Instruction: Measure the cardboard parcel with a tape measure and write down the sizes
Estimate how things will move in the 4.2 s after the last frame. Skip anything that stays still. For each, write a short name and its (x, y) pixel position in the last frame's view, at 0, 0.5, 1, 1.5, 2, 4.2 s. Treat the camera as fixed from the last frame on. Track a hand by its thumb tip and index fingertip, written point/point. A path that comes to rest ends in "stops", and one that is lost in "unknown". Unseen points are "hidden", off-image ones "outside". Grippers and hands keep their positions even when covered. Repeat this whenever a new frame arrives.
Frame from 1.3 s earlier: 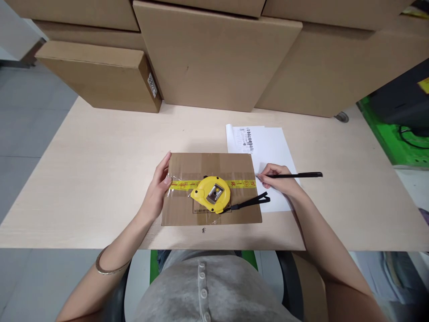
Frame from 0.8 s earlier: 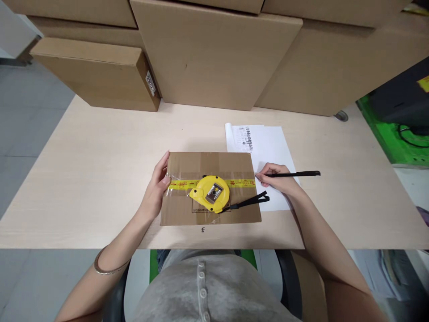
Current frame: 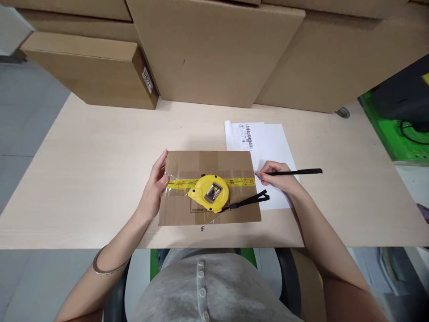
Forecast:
yellow tape measure: (210, 193) (210, 193) (210, 193) (212, 192) (172, 184) (277, 155)
black pen: (291, 173) (292, 172) (268, 159) (257, 170) stops
left hand: (166, 175)/(166, 152) (166, 175)/(166, 151) (167, 174)/(167, 151) (157, 172)/(177, 160) (146, 164)/(176, 156) unknown
right hand: (253, 174)/(263, 177) (253, 173)/(264, 176) (255, 169)/(275, 183) (217, 192)/(218, 168) (171, 194)/(147, 178) (270, 149)/(273, 151)

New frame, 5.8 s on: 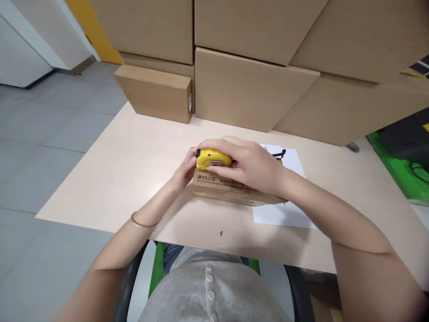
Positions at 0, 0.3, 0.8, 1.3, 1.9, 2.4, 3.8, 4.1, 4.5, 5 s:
small cardboard parcel with yellow tape: (236, 179) (239, 174) (240, 174) (238, 179) (238, 191) hidden (241, 192) (245, 193) (234, 193) (231, 192)
yellow tape measure: (213, 159) (281, 171) (312, 180) (219, 163) (268, 148) (233, 150) (239, 159) (275, 135) (286, 145) (276, 178)
left hand: (195, 153)/(206, 153) (197, 162)/(204, 156) (197, 162)/(204, 156) (192, 161)/(204, 155) (211, 237)/(227, 218) unknown
right hand: (210, 166)/(195, 152) (278, 180)/(269, 161) (309, 187)/(305, 169) (218, 174)/(212, 157) (260, 158)/(263, 141) (229, 162)/(223, 140) (236, 170)/(242, 156) (269, 134)/(264, 132) (287, 140)/(281, 148) (268, 176)/(277, 180)

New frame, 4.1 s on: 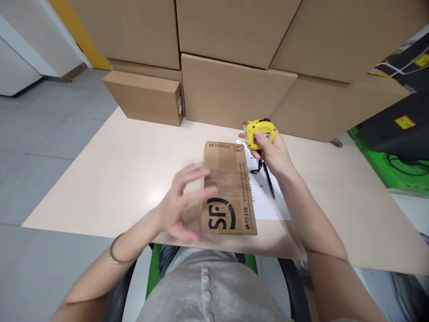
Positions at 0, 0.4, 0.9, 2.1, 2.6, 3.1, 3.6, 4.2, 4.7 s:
yellow tape measure: (259, 134) (270, 143) (263, 175) (233, 192) (233, 192) (233, 192) (233, 192) (233, 192) (237, 192)
black pen: (269, 182) (269, 182) hidden (282, 174) (298, 180) (294, 182) (294, 182) (270, 175) (259, 172)
left hand: (198, 250)/(215, 192) (188, 199)/(184, 179) (194, 174)/(197, 164) (191, 173)/(196, 168) (191, 172)/(196, 167) (190, 172)/(195, 166) (190, 172)/(195, 165) (191, 172)/(197, 165) (192, 174)/(198, 163)
right hand: (251, 132)/(248, 131) (267, 137)/(265, 146) (254, 172)/(263, 176) (279, 174)/(272, 186) (265, 183)/(274, 185) (263, 184)/(271, 188) (263, 183)/(271, 188) (265, 183)/(273, 193) (243, 192)/(245, 173)

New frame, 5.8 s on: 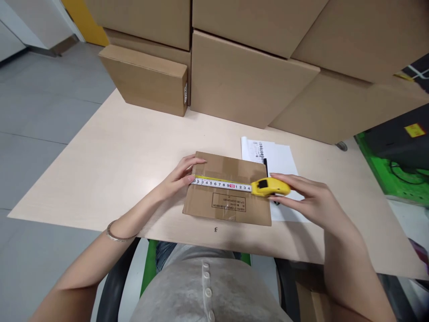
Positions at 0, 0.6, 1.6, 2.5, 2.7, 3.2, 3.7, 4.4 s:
small cardboard parcel with yellow tape: (229, 188) (229, 188) (229, 188) (236, 183) (233, 183) (231, 184) (233, 182) (233, 178)
yellow tape measure: (270, 187) (292, 194) (287, 169) (319, 208) (254, 176) (236, 176) (307, 192) (222, 200)
left hand: (194, 176)/(205, 163) (194, 175)/(204, 162) (185, 158)/(205, 164) (183, 196)/(195, 158) (168, 170)/(197, 164) (187, 168)/(193, 164) (188, 170)/(191, 166) (182, 211)/(200, 188)
right hand: (271, 197)/(265, 175) (283, 201)/(284, 188) (282, 163)/(282, 173) (307, 211)/(314, 197) (247, 196)/(246, 163) (231, 187)/(222, 167) (298, 199)/(300, 182) (224, 217)/(211, 192)

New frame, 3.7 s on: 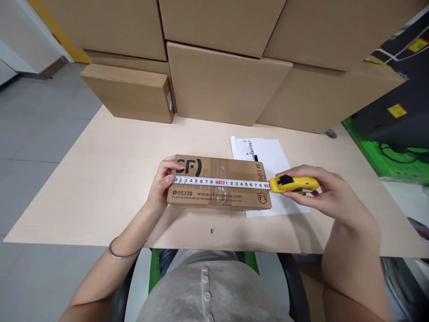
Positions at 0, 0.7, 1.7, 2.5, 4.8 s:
small cardboard parcel with yellow tape: (219, 182) (217, 179) (219, 196) (220, 193) (216, 186)
yellow tape measure: (294, 184) (209, 206) (206, 154) (260, 157) (229, 192)
black pen: (256, 158) (256, 158) (256, 158) (256, 158) (260, 173)
left hand: (173, 176)/(178, 171) (169, 217)/(186, 192) (184, 147)/(204, 152) (198, 155)/(209, 152) (186, 161)/(194, 163)
right hand: (284, 192)/(283, 176) (209, 218)/(194, 195) (200, 166)/(197, 149) (248, 167)/(251, 154) (253, 174)/(262, 188)

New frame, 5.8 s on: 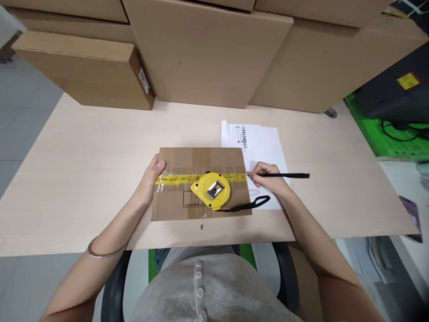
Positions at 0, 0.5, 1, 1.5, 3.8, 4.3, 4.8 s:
black pen: (280, 175) (280, 173) (279, 173) (279, 173) (281, 173) (265, 155) (247, 168)
right hand: (245, 174)/(257, 178) (246, 174)/(257, 177) (244, 174)/(256, 178) (244, 174)/(255, 177) (247, 175)/(259, 177) (254, 161)/(267, 177) (251, 156)/(257, 165)

